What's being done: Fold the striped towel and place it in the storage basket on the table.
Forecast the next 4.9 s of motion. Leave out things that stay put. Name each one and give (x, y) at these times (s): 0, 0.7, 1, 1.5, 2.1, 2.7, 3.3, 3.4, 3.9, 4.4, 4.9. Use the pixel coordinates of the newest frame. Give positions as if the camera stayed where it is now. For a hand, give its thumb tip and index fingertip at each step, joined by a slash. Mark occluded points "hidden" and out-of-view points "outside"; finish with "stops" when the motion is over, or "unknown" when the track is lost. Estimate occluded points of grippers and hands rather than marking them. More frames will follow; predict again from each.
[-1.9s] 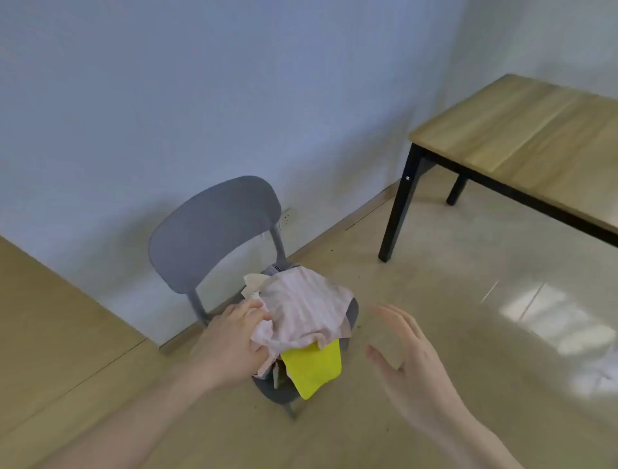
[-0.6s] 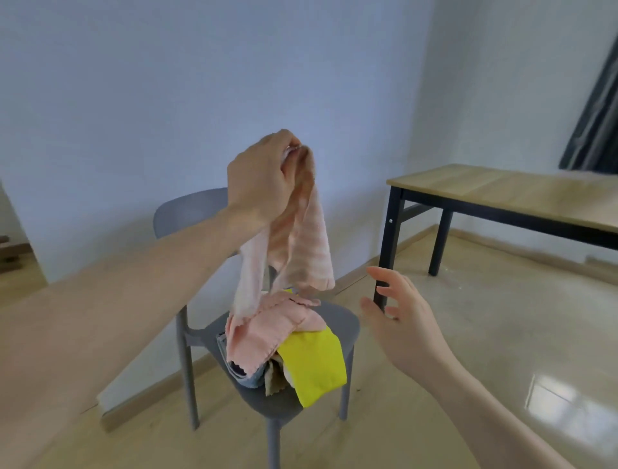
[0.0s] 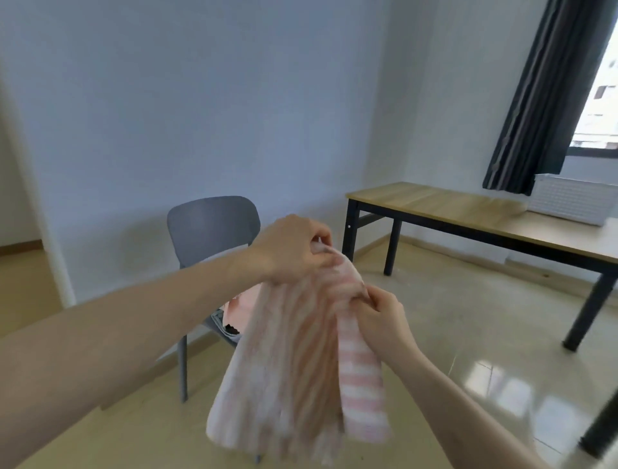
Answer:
pink and white striped towel: (301, 358) (357, 419) (342, 442) outside (330, 459) (379, 427) outside outside outside stops
left hand: (341, 254)/(328, 253) (301, 390)/(288, 385) (308, 386)/(319, 386) (338, 403)/(329, 404) (350, 411)/(335, 405) (327, 360)/(329, 367) outside outside outside outside/(349, 467) outside
right hand: (358, 300)/(353, 313) (404, 378)/(406, 398) (396, 417)/(391, 409) (344, 422)/(342, 424) (367, 412)/(360, 412) (421, 388)/(423, 401) outside outside outside outside outside

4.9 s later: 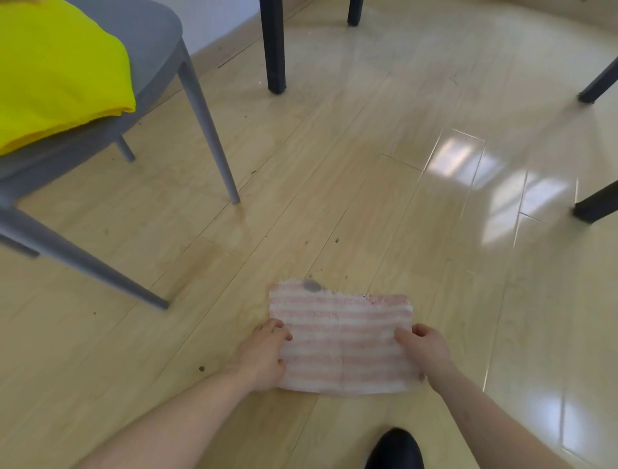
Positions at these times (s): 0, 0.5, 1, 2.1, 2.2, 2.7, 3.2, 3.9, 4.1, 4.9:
pink and white striped towel: (343, 340) (293, 335) (301, 335) (305, 329) (305, 330) (308, 329) (307, 299) hidden hidden hidden
left hand: (282, 355)/(292, 332) (253, 340)/(259, 327) (278, 316)/(264, 294) (272, 330)/(283, 324) (269, 334)/(282, 326) (286, 317)/(270, 294) (283, 291)/(287, 287) unknown
right hand: (399, 333)/(404, 344) (294, 323)/(300, 322) (329, 318)/(347, 302) (338, 341)/(325, 335) (333, 349)/(321, 339) (331, 335)/(348, 310) (337, 309)/(341, 304) unknown

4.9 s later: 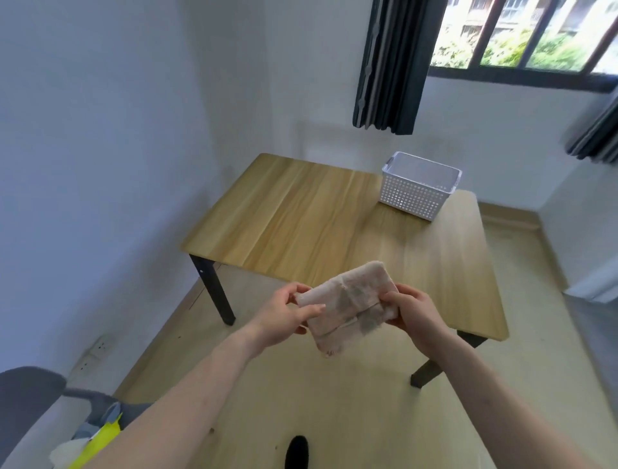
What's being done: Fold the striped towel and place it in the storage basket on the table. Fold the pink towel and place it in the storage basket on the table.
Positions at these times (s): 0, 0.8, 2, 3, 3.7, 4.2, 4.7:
pink and white striped towel: (349, 307) (410, 187) (417, 193) (425, 198) (419, 198) (406, 201) (406, 201)
left hand: (322, 307)/(315, 298) (391, 184)/(388, 181) (401, 187)/(402, 185) (411, 185)/(411, 187) (413, 198)/(408, 197) (410, 196)/(404, 202) (326, 252)/(320, 240)
right hand: (384, 299)/(375, 295) (433, 179)/(431, 180) (432, 187)/(434, 193) (435, 205)/(435, 207) (432, 205)/(428, 201) (434, 200)/(426, 195) (366, 221)/(354, 212)

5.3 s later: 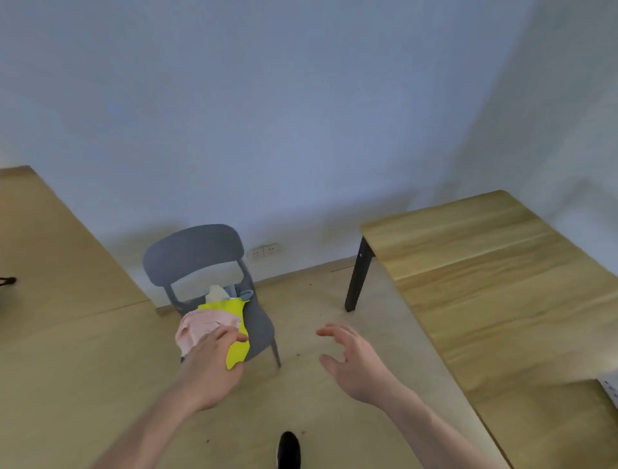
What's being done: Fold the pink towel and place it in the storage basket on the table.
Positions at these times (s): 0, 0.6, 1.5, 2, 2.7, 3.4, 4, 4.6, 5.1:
plain pink towel: (201, 327) (201, 327) (213, 327) (215, 320) (214, 316) (178, 363) (208, 450) (238, 445) (255, 452)
left hand: (240, 366)/(246, 341) (144, 329)/(153, 313) (176, 332)/(187, 325) (219, 328)/(229, 327) (213, 326)/(216, 322) (156, 367)/(154, 363) (172, 424)/(172, 425) (204, 415)/(197, 424) (223, 408)/(224, 413)
right hand: (321, 353)/(316, 330) (223, 319)/(224, 303) (199, 352)/(211, 335) (231, 369)/(232, 353) (233, 374)/(231, 365) (170, 394)/(189, 378) outside outside outside

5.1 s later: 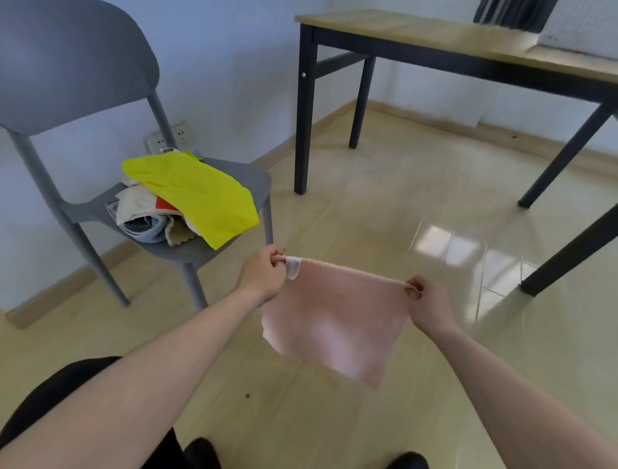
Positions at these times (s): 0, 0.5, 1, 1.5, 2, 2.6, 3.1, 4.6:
plain pink towel: (334, 317) (318, 352) (314, 376) (315, 371) (319, 375) (312, 381) (297, 379) (303, 385)
left hand: (276, 257)/(283, 264) (267, 351)/(260, 357) (256, 361)/(259, 366) (260, 342)/(263, 345) (270, 378)/(273, 359) (270, 378)/(278, 374) (250, 376)/(260, 366) (278, 381)/(285, 376)
right hand: (413, 295)/(403, 295) (379, 366)/(373, 367) (373, 375)/(361, 369) (371, 356)/(359, 343) (362, 375)/(382, 373) (339, 353)/(343, 357) (279, 370)/(281, 369) (334, 392)/(322, 386)

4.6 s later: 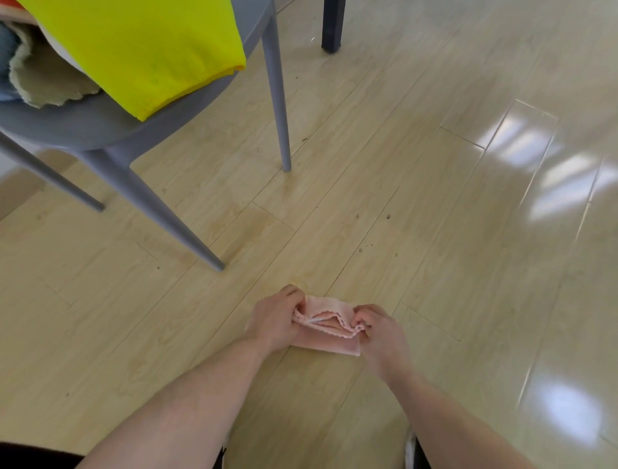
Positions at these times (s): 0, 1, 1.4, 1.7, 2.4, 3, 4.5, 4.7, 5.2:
plain pink towel: (326, 325) (323, 319) (356, 292) outside hidden hidden outside outside hidden
left hand: (294, 319)/(303, 312) (302, 308)/(294, 303) (323, 276)/(314, 274) outside unknown
right hand: (367, 336)/(352, 330) (336, 321)/(349, 315) (396, 300)/(396, 285) outside unknown

